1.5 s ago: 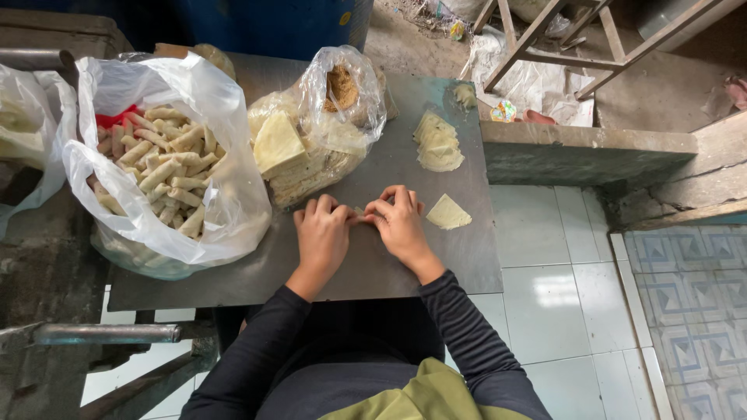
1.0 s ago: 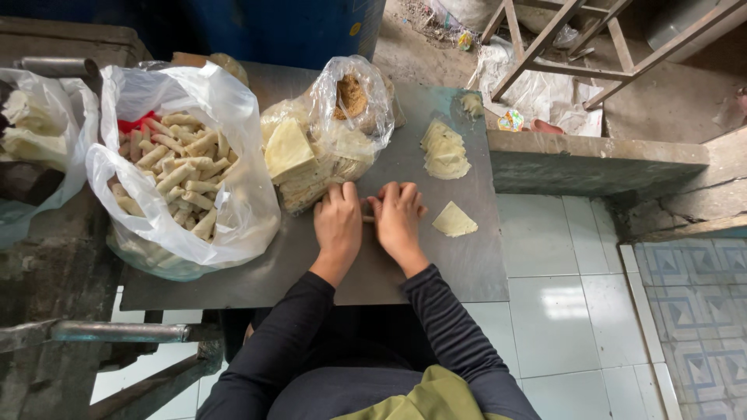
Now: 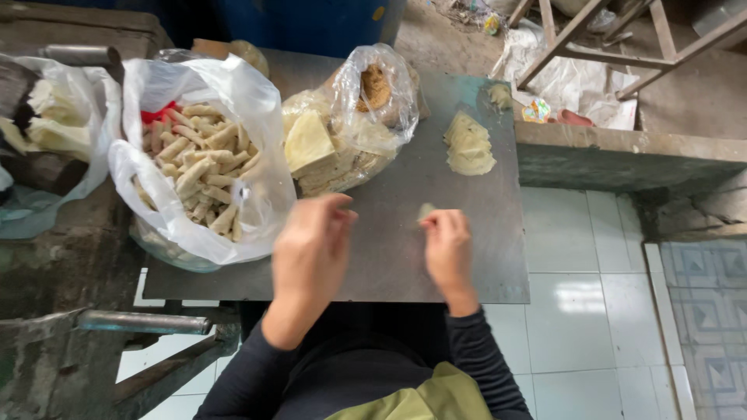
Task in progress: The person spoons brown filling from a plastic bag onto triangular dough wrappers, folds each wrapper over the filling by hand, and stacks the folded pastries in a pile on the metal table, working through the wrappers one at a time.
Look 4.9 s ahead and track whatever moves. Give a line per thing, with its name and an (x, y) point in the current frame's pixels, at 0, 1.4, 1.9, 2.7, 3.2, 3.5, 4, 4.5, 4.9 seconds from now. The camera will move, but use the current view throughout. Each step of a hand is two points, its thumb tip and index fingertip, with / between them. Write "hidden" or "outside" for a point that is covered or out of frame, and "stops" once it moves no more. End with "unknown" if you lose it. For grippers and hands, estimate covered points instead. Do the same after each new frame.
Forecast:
small metal spoon: hidden (372, 74) (410, 162) (396, 233) (423, 181) hidden hidden hidden hidden
triangular dough wrapper: (427, 215) (393, 222) (392, 222) (386, 217) (387, 215) (390, 214) (387, 221) (382, 221) (379, 214)
left hand: (345, 216)/(338, 200) (376, 224)/(369, 219) (370, 225)/(368, 215) (364, 216)/(361, 204) (366, 211)/(366, 208) (372, 215)/(373, 204) (375, 225)/(371, 215) (374, 228)/(371, 227) (372, 239)/(374, 229)
right hand: (426, 224)/(430, 223) (402, 58)/(391, 63) (459, 159)/(447, 156) (422, 258)/(406, 250) (463, 206)/(454, 196) (378, 93)/(389, 57) (403, 233)/(412, 227) (401, 228)/(404, 227) (387, 233)/(389, 218)

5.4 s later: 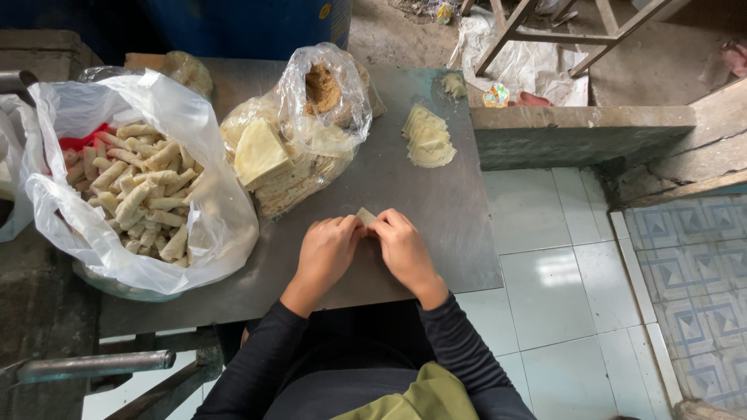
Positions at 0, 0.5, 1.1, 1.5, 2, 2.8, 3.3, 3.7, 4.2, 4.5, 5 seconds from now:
triangular dough wrapper: (365, 219) (366, 219) (367, 214) (364, 210) (366, 188) hidden hidden hidden hidden hidden hidden
triangular dough wrapper: hidden hidden hidden hidden hidden (429, 143) (394, 187) (382, 197) stops
left hand: (361, 230)/(356, 232) (361, 238)/(354, 230) (365, 226)/(364, 220) (365, 213)/(359, 213) (358, 169)/(350, 170) (122, 189)/(59, 162) (390, 203)/(384, 177) (364, 203)/(352, 200) (371, 200)/(360, 196) (371, 200)/(365, 198) (376, 203)/(364, 188)
right hand: (374, 232)/(369, 228) (377, 231)/(381, 223) (374, 223)/(379, 216) (372, 215)/(377, 208) (372, 167)/(381, 163) (439, 135)/(437, 130) (404, 171)/(398, 172) (392, 189)/(401, 180) (328, 125)/(327, 107) (314, 92)/(311, 83) (371, 72)/(359, 74)

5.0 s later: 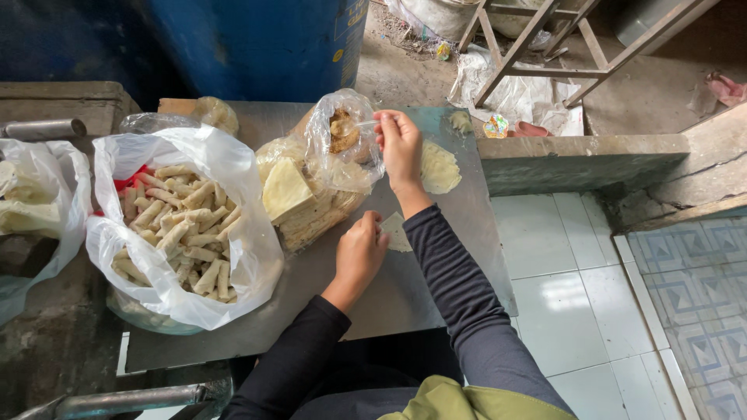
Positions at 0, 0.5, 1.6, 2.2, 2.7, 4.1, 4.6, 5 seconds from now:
small metal spoon: (356, 125) (410, 223) (412, 207) hidden hidden hidden hidden hidden
left hand: (389, 234)/(377, 220) (374, 236)/(369, 225) (372, 231)/(374, 227) (382, 240)/(381, 229) (381, 241)/(381, 225) (380, 227)/(380, 225) stops
right hand: (385, 113)/(373, 115) (448, 223)/(437, 219) (443, 226)/(436, 218) (413, 246)/(418, 238) (397, 252)/(399, 238) (390, 230)/(393, 222) (392, 230)/(400, 226) (394, 232)/(399, 226)

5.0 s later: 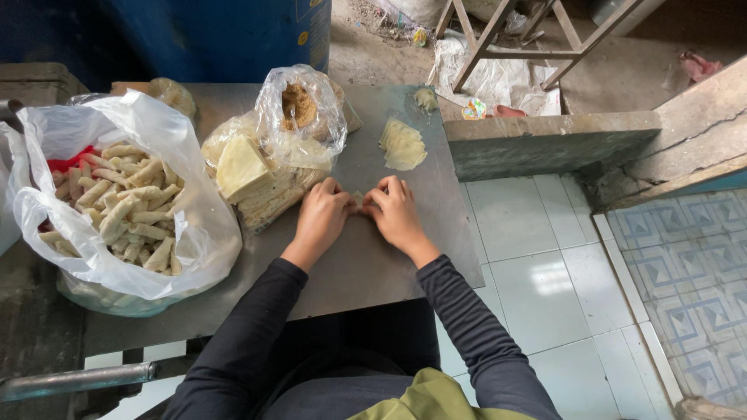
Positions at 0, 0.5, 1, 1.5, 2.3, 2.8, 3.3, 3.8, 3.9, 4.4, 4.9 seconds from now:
triangular dough wrapper: hidden hidden hidden (403, 158) (428, 136) (412, 209) (423, 211) stops
triangular dough wrapper: hidden hidden hidden hidden hidden (406, 139) (345, 212) (350, 221) stops
left hand: (352, 209)/(350, 205) (351, 203)/(349, 201) (351, 207)/(349, 206) (361, 192)/(357, 191) (319, 175)/(309, 170) (404, 137)/(396, 137) (331, 220)/(325, 210) (333, 221)/(331, 205) (337, 224)/(331, 207) stops
right hand: (364, 210)/(368, 204) (365, 205)/(367, 200) (364, 207)/(367, 203) (389, 157)/(395, 155) (435, 120)/(436, 124) (406, 231)/(406, 224) (378, 216)/(382, 204) (365, 210)/(371, 202) (358, 184)/(362, 171) (301, 122)/(294, 118) (331, 91)/(327, 98)

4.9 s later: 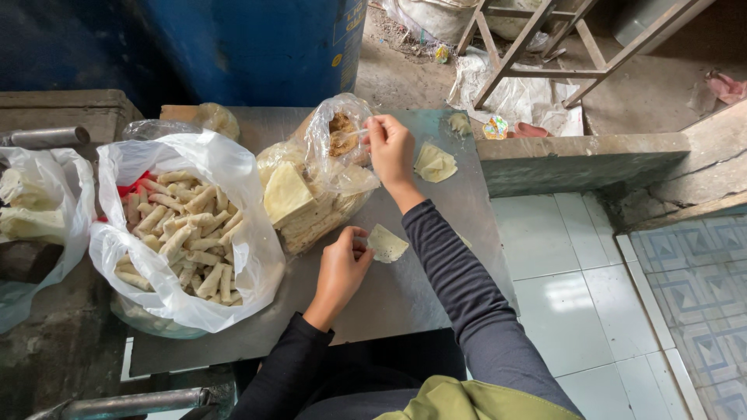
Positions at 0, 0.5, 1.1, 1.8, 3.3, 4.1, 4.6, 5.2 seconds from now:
small metal spoon: (351, 134) (394, 214) (394, 251) (370, 143) hidden hidden hidden hidden
left hand: (372, 250)/(363, 235) (368, 251)/(362, 236) (364, 245)/(357, 232) (370, 250)/(368, 235) (373, 240)/(372, 239) (379, 240)/(373, 236) (376, 233)/(371, 231) (366, 213)/(362, 208)
right hand: (370, 117)/(365, 123) (431, 204)/(420, 208) (423, 261)/(416, 258) (401, 163)/(398, 150) (386, 239)/(386, 233) (386, 236)/(390, 232) (385, 231)/(389, 226) (381, 215)/(390, 205)

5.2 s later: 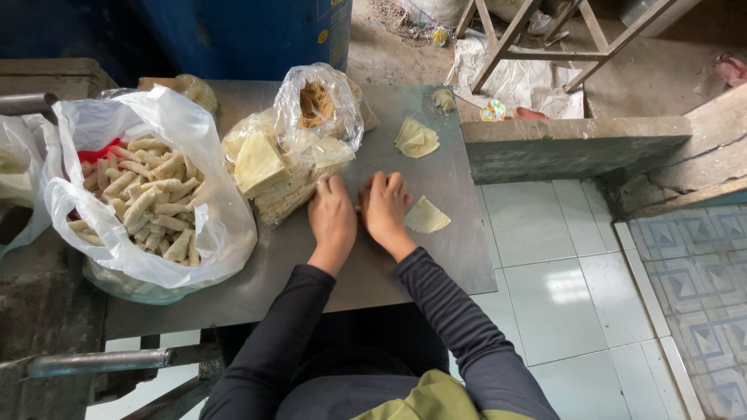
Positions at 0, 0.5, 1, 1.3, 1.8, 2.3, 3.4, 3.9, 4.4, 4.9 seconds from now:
small metal spoon: hidden hidden hidden hidden hidden (337, 109) (371, 236) (355, 137) hidden hidden
triangular dough wrapper: (426, 216) (417, 213) (349, 219) (357, 216) (357, 216) (355, 220) stops
left hand: (345, 190)/(341, 184) (355, 212)/(345, 206) (166, 175)/(149, 184) (256, 193)/(218, 190) (351, 228)/(340, 224) (345, 224)/(335, 212) (337, 229)/(328, 218) (341, 229)/(338, 219) (348, 234)/(342, 219) (349, 235)/(343, 218)
right hand: (361, 192)/(370, 182) (408, 229)/(414, 222) (356, 208)/(357, 205) (334, 140)/(348, 120) (316, 92)/(316, 89) (371, 99)/(364, 101) (393, 256)/(385, 247) (382, 154)/(374, 144) (376, 226)/(382, 217) (374, 227)/(379, 225)

